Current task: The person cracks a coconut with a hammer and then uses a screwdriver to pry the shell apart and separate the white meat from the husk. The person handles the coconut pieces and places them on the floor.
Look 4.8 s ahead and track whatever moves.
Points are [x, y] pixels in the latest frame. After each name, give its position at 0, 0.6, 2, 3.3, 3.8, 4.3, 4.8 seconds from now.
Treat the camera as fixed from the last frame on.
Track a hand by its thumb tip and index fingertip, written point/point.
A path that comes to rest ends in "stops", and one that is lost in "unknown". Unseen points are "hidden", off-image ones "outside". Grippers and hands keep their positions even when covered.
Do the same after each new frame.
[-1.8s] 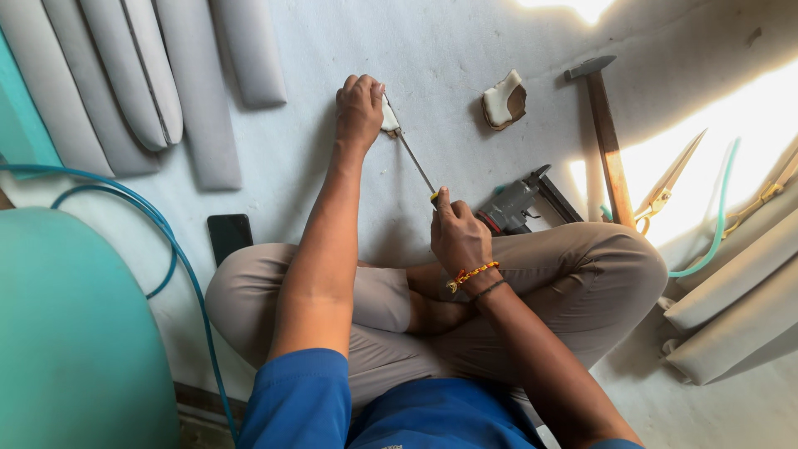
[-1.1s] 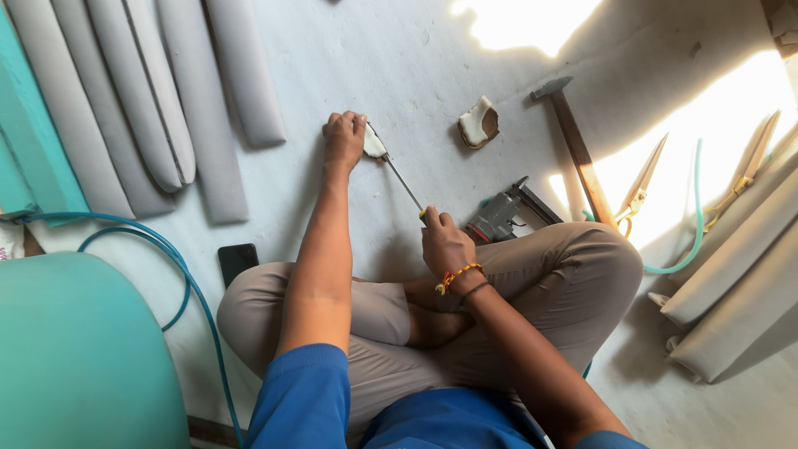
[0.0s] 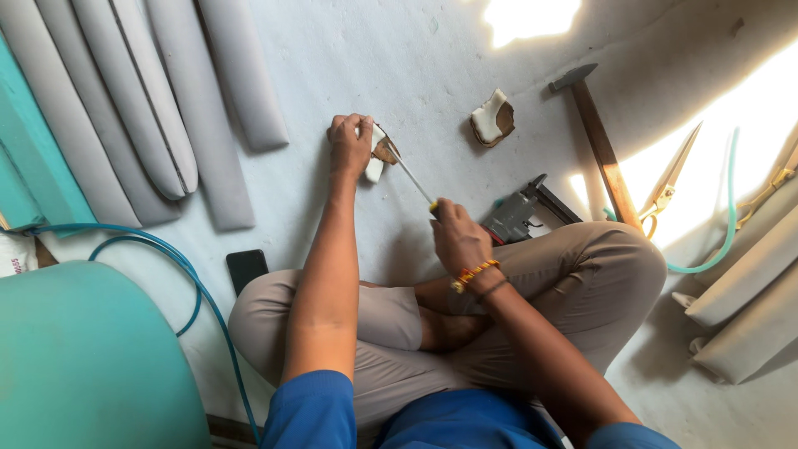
screwdriver with black and yellow handle: [426, 196] [447, 194] [449, 209] [425, 222] [418, 221] stops
jagged brown coconut shell piece: [382, 147] [324, 117] [374, 164] stops
broad white coconut meat piece: [377, 135] [308, 118] [370, 151] stops
left hand: [371, 120]/[367, 126] [285, 93]/[304, 101] [374, 164]/[357, 127] [350, 158]/[346, 147] [352, 153]/[348, 152] stops
right hand: [433, 223]/[442, 205] [381, 211]/[389, 168] [457, 240]/[467, 225] [438, 246]/[436, 219] [431, 243]/[428, 216] [423, 235]/[424, 213] [424, 236]/[424, 215]

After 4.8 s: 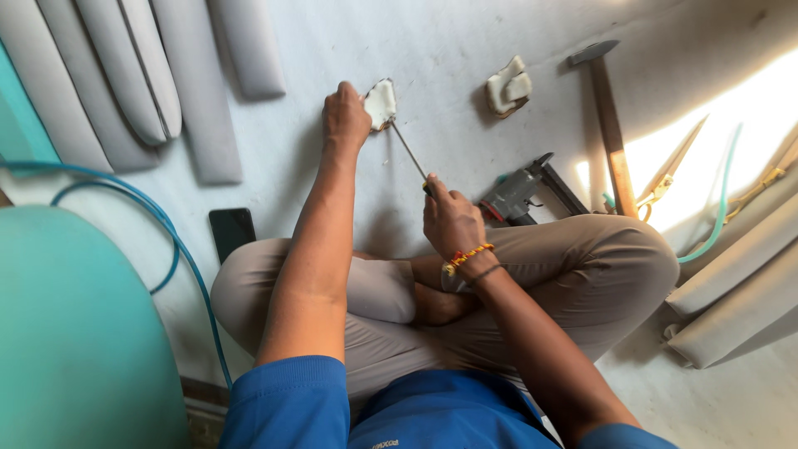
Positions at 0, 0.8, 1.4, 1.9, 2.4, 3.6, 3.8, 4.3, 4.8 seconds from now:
screwdriver with black and yellow handle: [421, 175] [415, 176] [413, 181] [413, 181] [415, 181] [463, 180] [462, 179] [463, 176] [465, 170]
right hand: [428, 198]/[431, 175] [418, 206]/[421, 185] [412, 205]/[421, 188] [408, 200]/[423, 198] [410, 200]/[426, 198] [468, 208]/[472, 177] [469, 210]/[472, 180] [470, 205]/[471, 178] [473, 196]/[470, 172]

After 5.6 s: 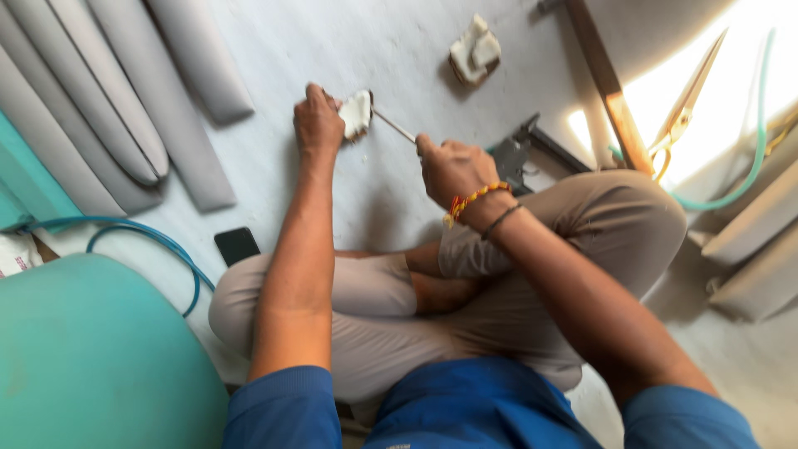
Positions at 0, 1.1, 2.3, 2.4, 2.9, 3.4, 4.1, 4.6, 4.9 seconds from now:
screwdriver with black and yellow handle: [414, 140] [418, 177] [393, 218] [395, 219] [406, 219] [412, 224] [418, 210] [417, 204] [415, 202]
jagged brown coconut shell piece: [355, 122] [351, 122] [366, 146] [366, 145] [369, 134] [360, 144] [361, 128] stops
broad white coconut meat piece: [355, 114] [349, 112] [364, 137] [365, 136] [368, 125] [359, 137] [357, 121] [361, 121] [364, 120]
left hand: [335, 99]/[325, 99] [323, 110]/[329, 126] [373, 154]/[381, 172] [374, 153]/[380, 170] [377, 144]/[375, 154] [369, 153]/[377, 169] [355, 142]/[348, 148] [358, 140]/[352, 148] [362, 140]/[356, 145]
right hand: [429, 156]/[428, 149] [433, 202]/[428, 168] [407, 256]/[408, 226] [409, 257]/[408, 219] [414, 252]/[413, 214] [411, 273]/[417, 220] [425, 236]/[422, 209] [426, 228]/[423, 206] [425, 226]/[419, 200]

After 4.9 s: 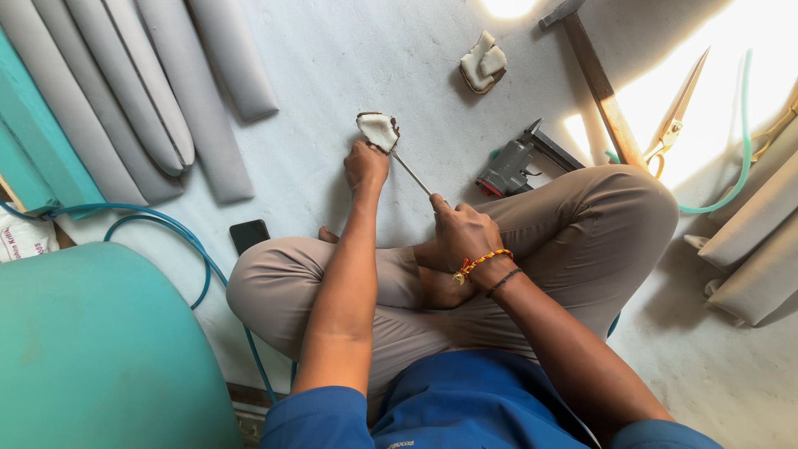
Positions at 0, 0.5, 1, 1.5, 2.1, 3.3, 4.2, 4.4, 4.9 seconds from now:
screwdriver with black and yellow handle: [429, 195] [431, 190] [435, 181] [433, 172] [420, 179] hidden [492, 148] stops
jagged brown coconut shell piece: [380, 137] [378, 130] [376, 124] [362, 131] [370, 128] [417, 150] [410, 94] [423, 98] [425, 99]
broad white coconut meat piece: [378, 130] [377, 124] [374, 116] [361, 123] [359, 126] [420, 147] [509, 52] stops
left hand: [376, 147]/[370, 153] [377, 142]/[371, 145] [381, 138]/[370, 142] [378, 134]/[372, 144] [371, 138]/[370, 151] [409, 164]/[405, 170] [398, 114]/[396, 123] [412, 115]/[409, 121] [411, 117]/[405, 126]
right hand: [438, 217]/[432, 194] [433, 241]/[440, 196] [442, 204]/[436, 183] [447, 198]/[443, 176] [420, 190]/[423, 178] [425, 150]/[432, 128] [538, 36]/[561, 24] [489, 74]/[498, 57] [502, 61]/[555, 9]

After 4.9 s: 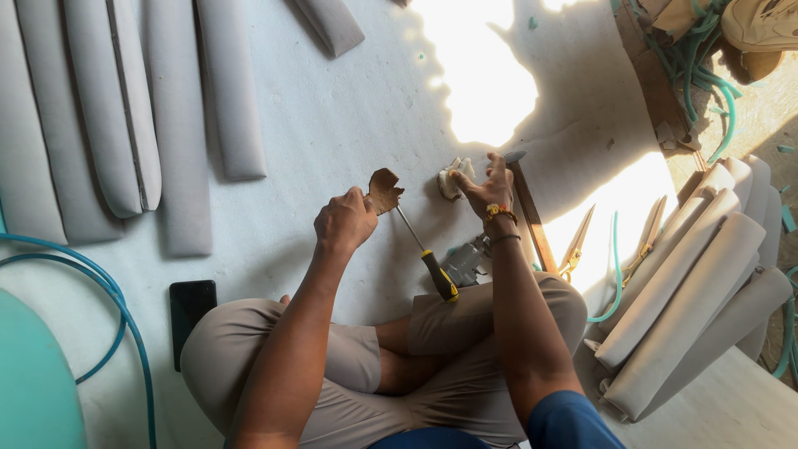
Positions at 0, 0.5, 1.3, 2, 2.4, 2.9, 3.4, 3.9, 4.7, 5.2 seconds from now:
jagged brown coconut shell piece: [384, 191] [394, 194] [395, 196] [401, 199] [409, 200] [408, 196] [406, 197] [408, 200] [371, 180] [298, 170]
small white coconut meat chunk: hidden hidden hidden hidden hidden hidden hidden hidden [447, 180] [381, 306]
broad white coconut meat piece: [459, 175] [455, 176] [466, 172] [515, 158] [500, 131] [484, 100] [518, 105] [520, 102] [528, 153] [528, 153]
curved white coconut meat piece: [448, 182] hidden hidden [507, 166] [494, 137] [481, 106] [488, 134] stops
left hand: [368, 202]/[359, 208] [378, 203]/[369, 208] [381, 207]/[371, 211] [386, 208]/[375, 211] [392, 204]/[384, 209] [388, 208]/[382, 211] [388, 207]/[382, 210] [387, 207]/[380, 210] [349, 189]/[342, 198] [274, 185]/[271, 198]
right hand: [449, 180]/[487, 156] [441, 198]/[454, 162] [451, 182]/[466, 159] [497, 159]/[515, 143] [489, 121]/[499, 96] [483, 119]/[486, 78] [516, 119]/[535, 77] [512, 126]/[529, 76] [447, 164]/[443, 161] [395, 263]/[378, 281]

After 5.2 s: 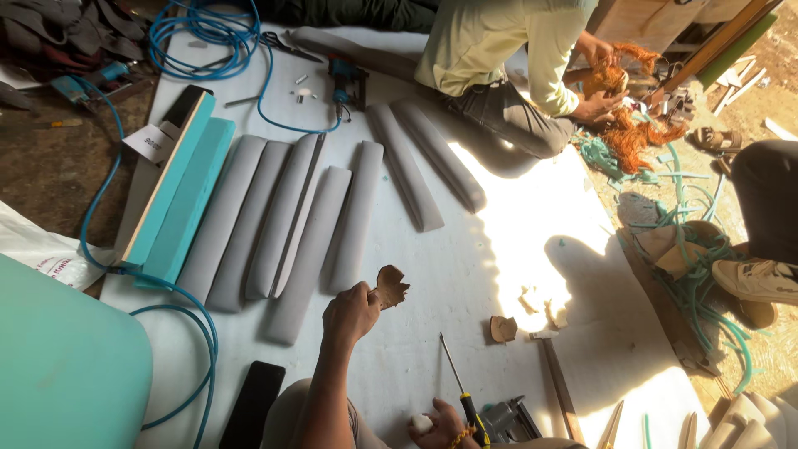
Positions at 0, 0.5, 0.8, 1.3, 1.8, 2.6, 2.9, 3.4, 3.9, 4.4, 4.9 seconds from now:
jagged brown coconut shell piece: [390, 287] [384, 286] [394, 294] [393, 314] [407, 333] [424, 321] [436, 322] hidden hidden hidden hidden
smaller brown coconut shell piece: [503, 329] [503, 329] [503, 329] [503, 329] [503, 329] [475, 314] [434, 333] hidden hidden hidden hidden
left hand: [373, 293]/[365, 303] [370, 295]/[364, 300] [378, 301]/[373, 305] [381, 320]/[376, 327] [397, 335]/[390, 338] [424, 320]/[411, 324] [439, 316]/[428, 331] [439, 322]/[421, 309] [457, 309]/[444, 293] [404, 286]/[412, 307] [380, 345]/[408, 346]
right hand: [435, 389]/[415, 406] [462, 180]/[449, 172] [450, 381]/[452, 382] [441, 423]/[451, 413] [430, 421]/[443, 414] [490, 322]/[493, 317] [441, 320]/[442, 320] [600, 208]/[589, 212] [458, 347]/[442, 362] [426, 339]/[423, 320] [408, 412]/[417, 374]

